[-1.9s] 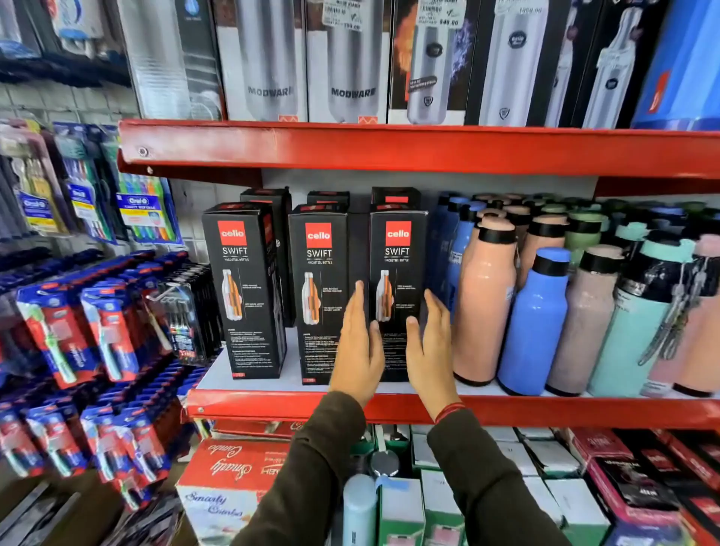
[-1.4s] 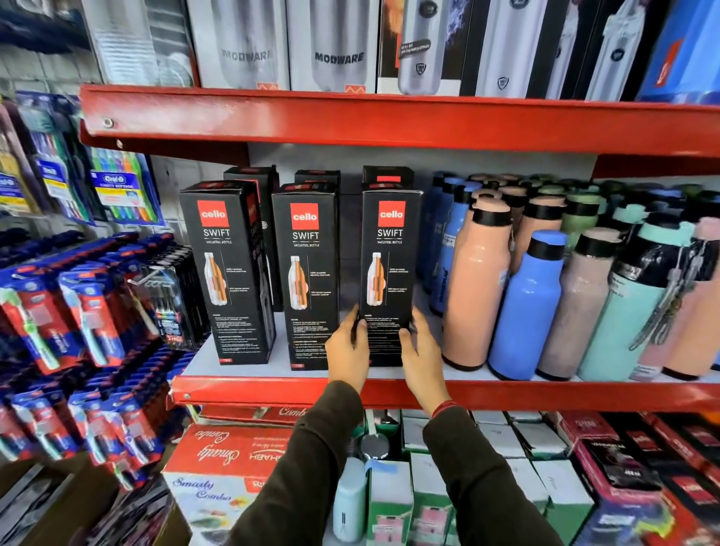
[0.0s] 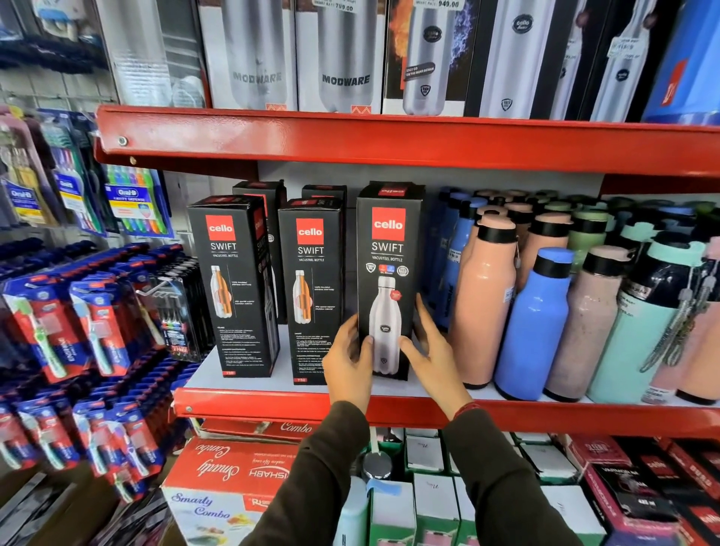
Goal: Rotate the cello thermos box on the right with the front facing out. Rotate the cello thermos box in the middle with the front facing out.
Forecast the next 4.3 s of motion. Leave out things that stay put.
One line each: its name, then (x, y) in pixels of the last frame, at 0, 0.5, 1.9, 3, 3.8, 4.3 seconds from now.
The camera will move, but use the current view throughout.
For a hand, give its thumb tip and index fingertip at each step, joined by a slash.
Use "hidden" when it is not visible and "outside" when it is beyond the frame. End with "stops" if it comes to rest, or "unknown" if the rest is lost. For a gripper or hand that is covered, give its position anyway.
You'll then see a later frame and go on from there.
left hand: (369, 341)/(356, 314) (368, 353)/(362, 321) (296, 339)/(278, 312) (280, 329)/(285, 309) (290, 343)/(283, 320) (292, 345)/(284, 324)
right hand: (401, 339)/(415, 295) (404, 339)/(412, 301) (349, 346)/(350, 322) (294, 346)/(333, 310) (324, 342)/(336, 309) (328, 343)/(335, 319)

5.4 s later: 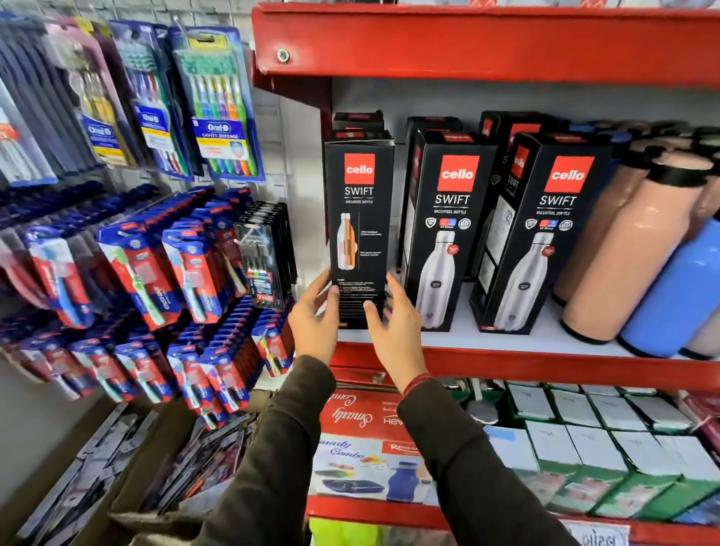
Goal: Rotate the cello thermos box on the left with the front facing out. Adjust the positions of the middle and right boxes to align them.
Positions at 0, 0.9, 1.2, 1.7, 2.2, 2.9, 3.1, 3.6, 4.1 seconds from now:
black Cello Swift thermos box: (443, 232) (443, 232) (443, 232) (443, 232) (443, 232) (443, 232) (443, 232) (428, 230) (428, 228)
black Cello Swift thermos box: (359, 231) (346, 227) (334, 224) (349, 229) (352, 236) (349, 243) stops
left hand: (333, 289)/(329, 270) (318, 284)/(316, 263) (323, 288)/(317, 269) (327, 285)/(323, 267) (324, 292)/(323, 279) (318, 307)/(310, 290) (354, 306)/(356, 284) (415, 285)/(394, 262) (415, 285)/(395, 265)
right hand: (368, 305)/(385, 271) (340, 298)/(381, 253) (355, 293)/(373, 256) (367, 291)/(377, 257) (372, 294)/(375, 276) (387, 306)/(390, 287) (440, 295)/(446, 274) (453, 290)/(455, 275) (448, 289)/(451, 271)

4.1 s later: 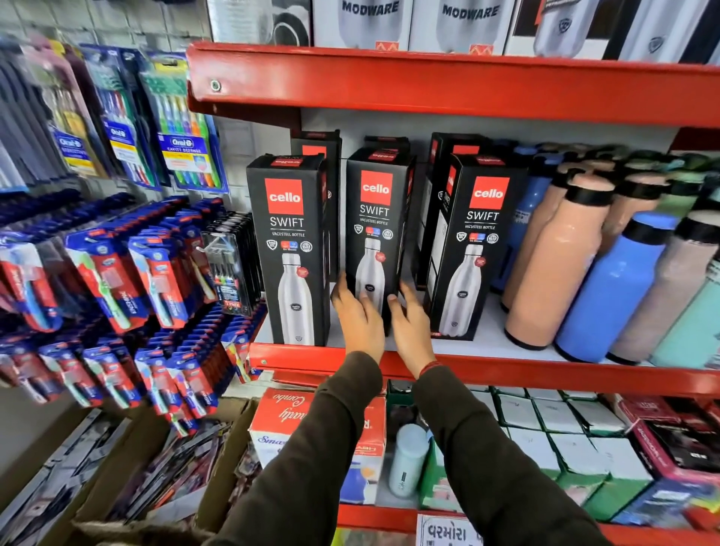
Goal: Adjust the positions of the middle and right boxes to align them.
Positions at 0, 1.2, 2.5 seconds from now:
black Cello Swift thermos box: (375, 240) (387, 258) (387, 258)
left hand: (360, 293)/(343, 274) (376, 320)/(362, 295) (442, 315)/(431, 306)
right hand: (392, 297)/(397, 280) (434, 318)/(441, 297) (487, 320)/(487, 306)

